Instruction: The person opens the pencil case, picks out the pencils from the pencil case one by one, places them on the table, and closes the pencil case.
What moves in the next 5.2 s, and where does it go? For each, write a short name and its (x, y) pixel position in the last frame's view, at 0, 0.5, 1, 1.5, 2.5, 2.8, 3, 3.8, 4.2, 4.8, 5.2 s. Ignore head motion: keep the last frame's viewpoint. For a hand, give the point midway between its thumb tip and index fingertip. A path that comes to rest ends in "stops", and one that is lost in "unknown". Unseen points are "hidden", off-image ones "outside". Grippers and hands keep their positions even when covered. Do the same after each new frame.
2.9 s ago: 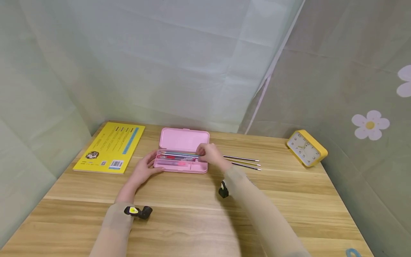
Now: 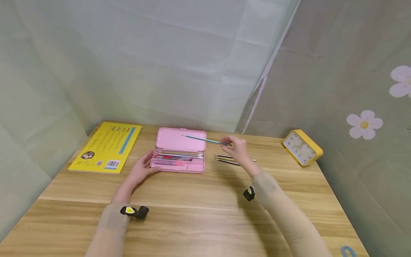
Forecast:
teal pencil: (207, 141) (227, 147) (234, 159) (234, 164) (234, 167) stops
right hand: (215, 143) (234, 151) (241, 161) (242, 166) (240, 170) (240, 169) (240, 169) (237, 165) (222, 155) (198, 147) (192, 152)

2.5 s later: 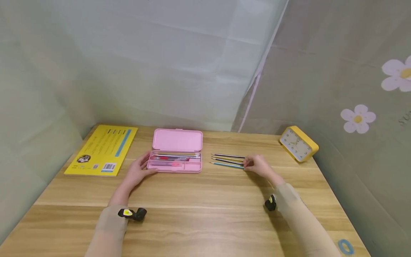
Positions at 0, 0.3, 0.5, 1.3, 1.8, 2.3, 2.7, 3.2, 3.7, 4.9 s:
right hand: (238, 168) (238, 168) (237, 168) (234, 164) (219, 154) (195, 147) (189, 152) (185, 157) stops

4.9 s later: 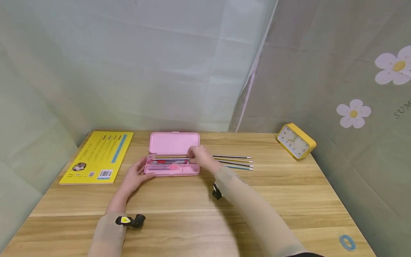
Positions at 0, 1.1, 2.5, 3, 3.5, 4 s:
purple-blue pencil: (174, 158) (175, 158) (195, 144) (219, 144) (228, 155) (230, 164)
right hand: (181, 159) (181, 160) (204, 145) (227, 148) (236, 159) (241, 167)

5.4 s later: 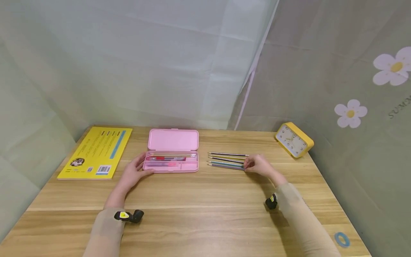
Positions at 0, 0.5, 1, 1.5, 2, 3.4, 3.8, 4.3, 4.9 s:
right hand: (238, 169) (238, 170) (237, 168) (226, 156) (207, 142) (181, 155) stops

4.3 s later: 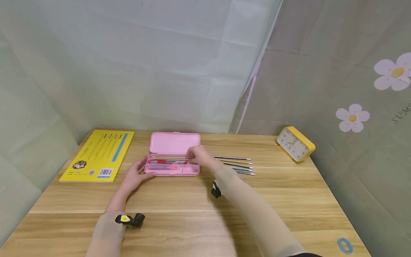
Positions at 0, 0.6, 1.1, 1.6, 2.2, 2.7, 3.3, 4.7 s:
yellow pencil: (175, 158) (175, 158) (174, 158) (175, 158) (175, 156) (187, 144) (216, 145) (230, 170)
right hand: (181, 160) (181, 159) (181, 159) (181, 159) (182, 154) (198, 145) (227, 148) (242, 172)

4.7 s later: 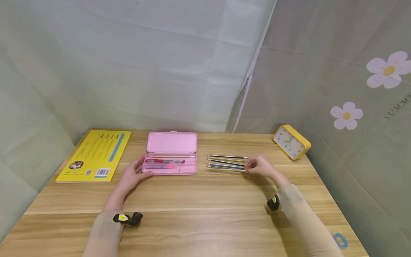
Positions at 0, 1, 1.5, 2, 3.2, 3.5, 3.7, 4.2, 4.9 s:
right hand: (239, 170) (239, 173) (239, 173) (238, 173) (205, 147) (193, 146) (188, 147) (182, 155) (178, 160)

